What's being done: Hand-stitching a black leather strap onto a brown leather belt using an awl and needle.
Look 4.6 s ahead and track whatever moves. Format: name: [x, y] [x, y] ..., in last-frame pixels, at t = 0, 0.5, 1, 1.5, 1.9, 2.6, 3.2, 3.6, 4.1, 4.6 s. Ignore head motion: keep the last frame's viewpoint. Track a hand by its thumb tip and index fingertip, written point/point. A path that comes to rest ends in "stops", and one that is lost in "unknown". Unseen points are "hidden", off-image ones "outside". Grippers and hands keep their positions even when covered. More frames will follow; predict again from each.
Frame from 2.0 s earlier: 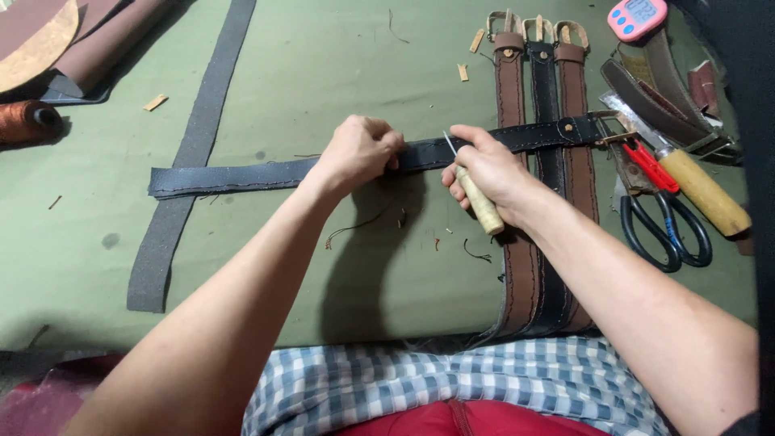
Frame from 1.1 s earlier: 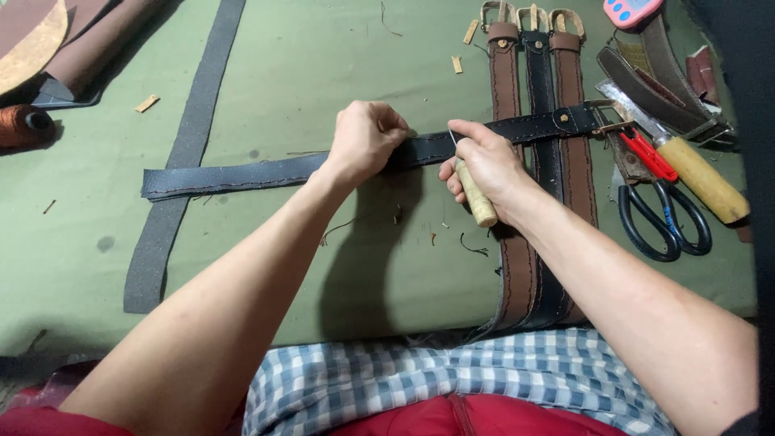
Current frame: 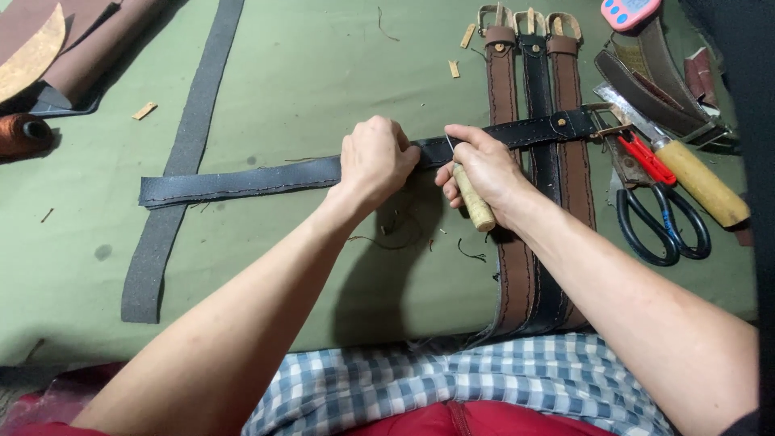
brown stitching thread: [409, 200] [420, 186] [415, 199] [422, 197] [421, 195] [416, 196] stops
left hand: [411, 150]/[407, 151] [417, 174]/[416, 178] [406, 160]/[406, 158] [416, 156]/[412, 141] [424, 159]/[420, 142] [427, 160]/[413, 147] [429, 159]/[413, 146] [428, 161]/[411, 147] [425, 159]/[414, 148] [417, 149]/[412, 146]
right hand: [457, 156]/[447, 129] [450, 164]/[434, 132] [446, 168]/[428, 150] [450, 164]/[442, 138] [446, 165]/[443, 136] [439, 173]/[436, 133] [437, 171]/[431, 134] stops

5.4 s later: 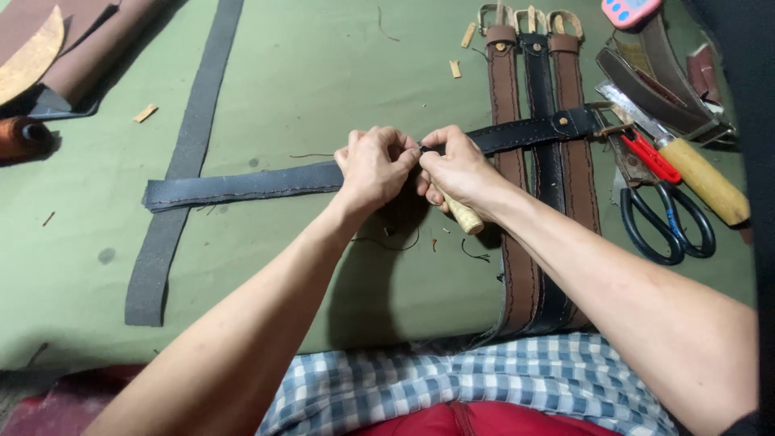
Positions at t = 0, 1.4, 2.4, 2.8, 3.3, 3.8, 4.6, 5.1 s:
wooden-handled awl: [455, 202] [461, 205] [461, 205] [458, 203] [454, 203] [447, 188] [454, 193] [454, 192]
left hand: [417, 156]/[412, 153] [413, 127]/[421, 130] [424, 127]/[413, 133] [404, 140]/[402, 139] [422, 153]/[416, 149] [419, 152]/[413, 151] [406, 149]/[402, 148] [402, 142]/[399, 142]
right hand: [428, 157]/[427, 140] [437, 181]/[441, 146] [442, 184]/[439, 145] [428, 173]/[442, 141] [429, 171]/[448, 134] [426, 185]/[436, 139] [429, 180]/[442, 138] [432, 180]/[443, 140]

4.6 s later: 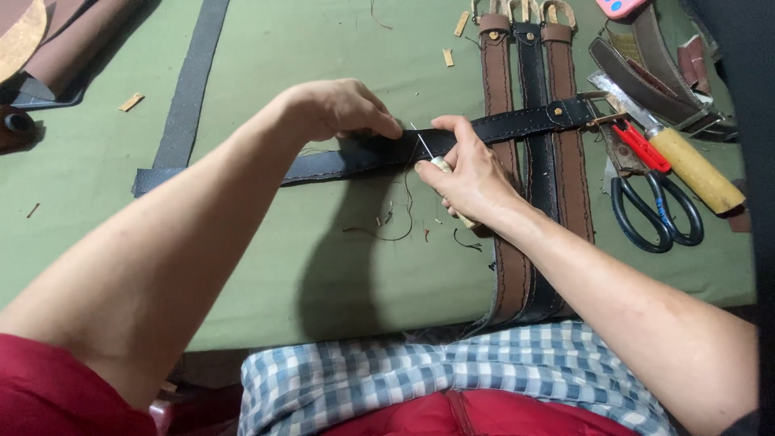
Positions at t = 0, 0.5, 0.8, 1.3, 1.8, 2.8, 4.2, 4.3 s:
wooden-handled awl: [447, 179] [447, 178] [448, 178] [451, 178] [451, 179] [451, 178] [458, 182] [464, 186]
left hand: [399, 136]/[395, 135] [395, 129]/[392, 129] [390, 126]/[372, 128] [421, 121]/[411, 118] [398, 111]/[383, 115] [416, 138]/[411, 128] [411, 134]/[411, 135] [411, 131]/[409, 134]
right hand: [422, 166]/[435, 124] [425, 166]/[435, 126] [425, 166]/[436, 127] [427, 167]/[437, 130] [428, 169]/[435, 131] [429, 167]/[437, 140] [428, 149]/[429, 112] [435, 152]/[436, 119]

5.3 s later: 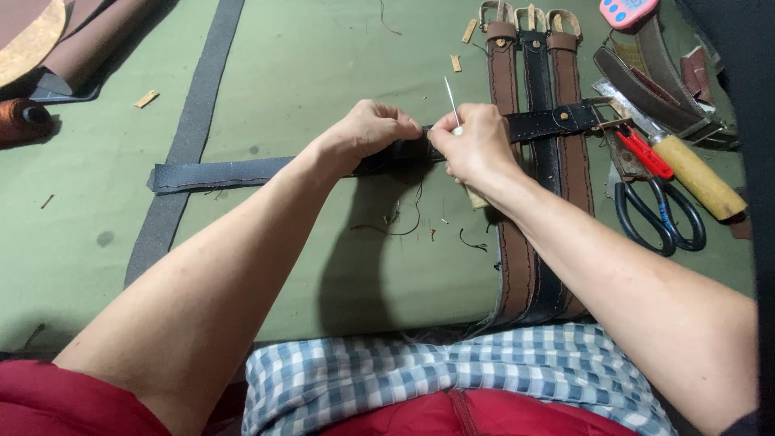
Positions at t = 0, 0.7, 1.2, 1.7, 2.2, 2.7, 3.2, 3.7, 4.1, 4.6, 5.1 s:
wooden-handled awl: [469, 163] [461, 156] [473, 167] [476, 167] [537, 154] [598, 167] [589, 153] stops
brown stitching thread: [424, 179] [424, 179] [424, 179] [426, 176] [421, 175] [420, 177] [425, 178] [430, 179] [422, 164] stops
left hand: [421, 132]/[416, 133] [418, 131]/[415, 132] [417, 127]/[415, 126] [417, 131]/[417, 130] [411, 131]/[413, 126] [423, 119]/[414, 128] [420, 119]/[411, 129] [425, 119]/[416, 128] [427, 127]/[425, 126] [415, 132]/[433, 120] [425, 130]/[423, 131]
right hand: [442, 135]/[439, 139] [435, 136]/[434, 131] [430, 140]/[439, 139] [431, 135]/[442, 128] [521, 135]/[535, 100] [591, 133]/[615, 110] [437, 131]/[447, 142] [433, 136]/[428, 134] [430, 131]/[432, 129] [433, 124]/[436, 132] [434, 126]/[437, 129]

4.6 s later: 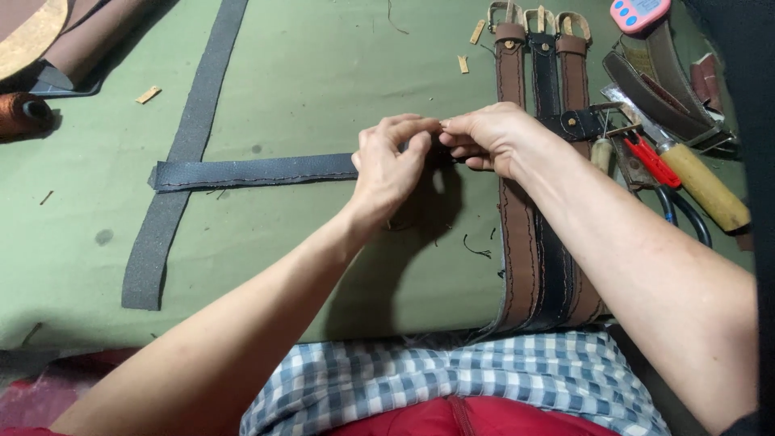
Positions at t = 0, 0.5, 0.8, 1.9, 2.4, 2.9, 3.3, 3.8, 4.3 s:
brown stitching thread: [430, 163] [429, 161] [421, 161] [368, 141] [346, 144] [356, 145] [385, 146] [374, 148] [340, 151]
left hand: [424, 135]/[441, 123] [433, 133]/[431, 133] [430, 124]/[420, 132] [367, 127]/[362, 121] [328, 149]/[317, 148] [343, 125]/[335, 127] [398, 136]/[395, 135] [366, 148]/[365, 151] [334, 159]/[327, 158]
right hand: [441, 127]/[443, 135] [442, 128]/[444, 131] [440, 130]/[442, 133] [452, 135]/[441, 131] [442, 142]/[438, 135] [442, 142]/[437, 137] [443, 142]/[438, 135] [435, 144]/[438, 136] [436, 146]/[441, 140]

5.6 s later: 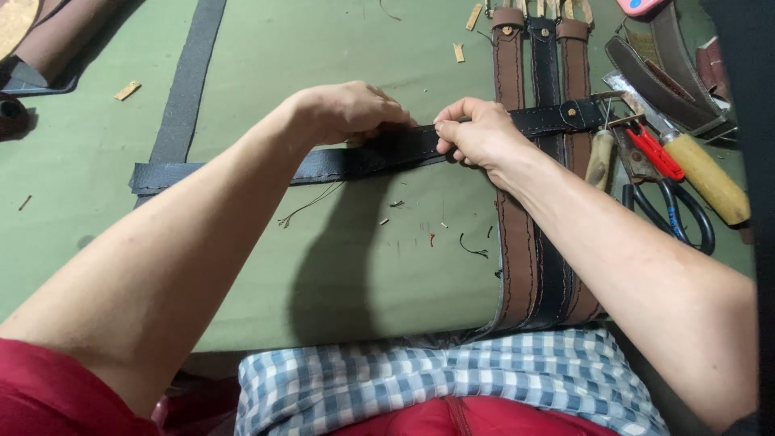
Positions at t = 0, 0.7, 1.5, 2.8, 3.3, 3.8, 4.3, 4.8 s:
brown stitching thread: [363, 155] [375, 139] [374, 142] [389, 188] [395, 194] [394, 193] [394, 195] [409, 199]
left hand: [407, 118]/[408, 124] [384, 135]/[380, 138] [348, 114]/[344, 124] [364, 155]/[358, 161] [415, 140]/[406, 138] [415, 143]/[406, 143] [409, 142]/[403, 142] [412, 141]/[403, 132]
right hand: [441, 131]/[438, 129] [439, 138]/[436, 135] [437, 134]/[434, 134] [443, 141]/[437, 138] [441, 133]/[437, 134] [441, 135]/[437, 137] [440, 137]/[447, 130] [437, 166]/[434, 173]

